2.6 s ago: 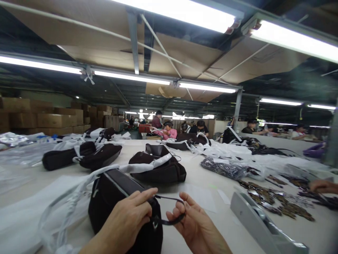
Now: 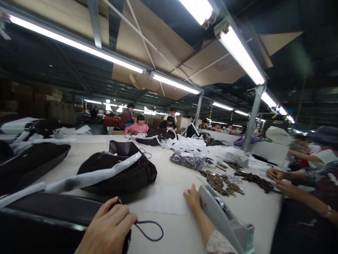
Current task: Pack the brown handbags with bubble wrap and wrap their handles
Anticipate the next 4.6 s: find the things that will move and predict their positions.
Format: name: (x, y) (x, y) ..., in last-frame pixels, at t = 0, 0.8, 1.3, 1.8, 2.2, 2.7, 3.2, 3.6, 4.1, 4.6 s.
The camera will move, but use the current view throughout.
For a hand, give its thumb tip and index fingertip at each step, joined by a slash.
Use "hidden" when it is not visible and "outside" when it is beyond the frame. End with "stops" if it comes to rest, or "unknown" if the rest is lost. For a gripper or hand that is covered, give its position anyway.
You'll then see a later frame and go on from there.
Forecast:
dark brown handbag with wrapped strap: (58, 227) (42, 243) (21, 246) outside outside outside outside outside outside outside
narrow white wrapping strip: hidden (173, 192) (155, 183) (148, 189) (147, 190) (144, 191) (140, 193) (130, 204) hidden hidden
left hand: (121, 222)/(137, 225) (125, 219)/(139, 223) (119, 210)/(129, 216) (115, 204)/(123, 211) (115, 206)/(121, 214) (114, 207)/(120, 215) (114, 207)/(120, 217) (116, 209)/(118, 222) (119, 206)/(121, 215) (119, 206)/(122, 214)

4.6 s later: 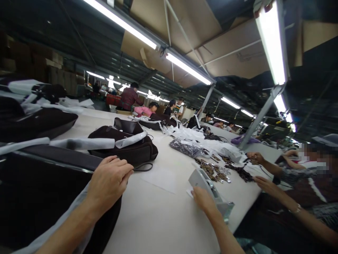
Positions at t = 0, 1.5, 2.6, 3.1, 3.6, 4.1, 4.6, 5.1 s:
dark brown handbag with wrapped strap: (53, 198) (7, 196) (9, 195) (11, 195) (12, 195) (11, 197) (17, 198) (18, 199)
narrow white wrapping strip: hidden (147, 177) (163, 190) (160, 183) (162, 180) (162, 180) (161, 182) (150, 183)
left hand: (132, 168)/(133, 175) (125, 175)/(136, 178) (136, 180)/(143, 186) (136, 180)/(142, 188) (136, 181)/(141, 190) (135, 181)/(141, 190) (136, 184)/(139, 195) (136, 183)/(141, 191)

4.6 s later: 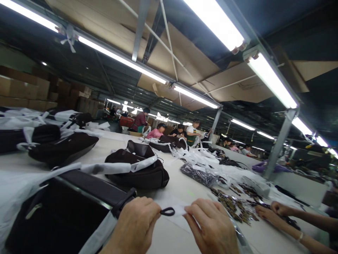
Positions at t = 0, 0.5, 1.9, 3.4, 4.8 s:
dark brown handbag with wrapped strap: (68, 213) (67, 214) (74, 219) (83, 245) (109, 250)
narrow white wrapping strip: (177, 212) (167, 211) (158, 223) hidden hidden
left hand: (154, 212)/(156, 225) (154, 211)/(158, 221) (135, 212)/(146, 198) unknown
right hand: (185, 209)/(187, 217) (172, 217)/(174, 220) (148, 208)/(146, 193) (81, 218)/(87, 222) outside

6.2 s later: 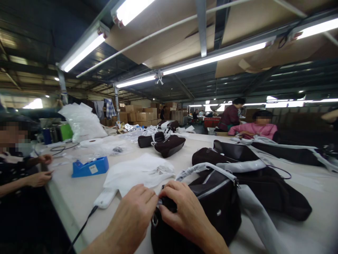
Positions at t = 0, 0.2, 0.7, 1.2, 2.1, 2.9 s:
left hand: (147, 207)/(158, 208) (148, 206)/(159, 204) (149, 203)/(152, 205) (150, 205)/(152, 207) (158, 195)/(155, 201) (157, 201)/(161, 204)
right hand: (163, 207)/(159, 203) (163, 206)/(160, 204) (161, 204)/(158, 203) (153, 204)/(152, 208) (166, 195)/(161, 203) (165, 195)/(164, 202)

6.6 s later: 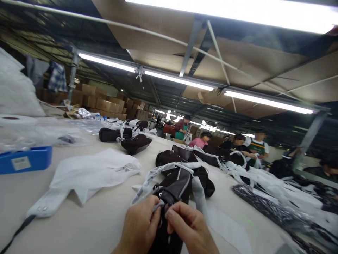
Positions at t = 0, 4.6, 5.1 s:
dark brown handbag with wrapped strap: (169, 201) hidden (185, 206)

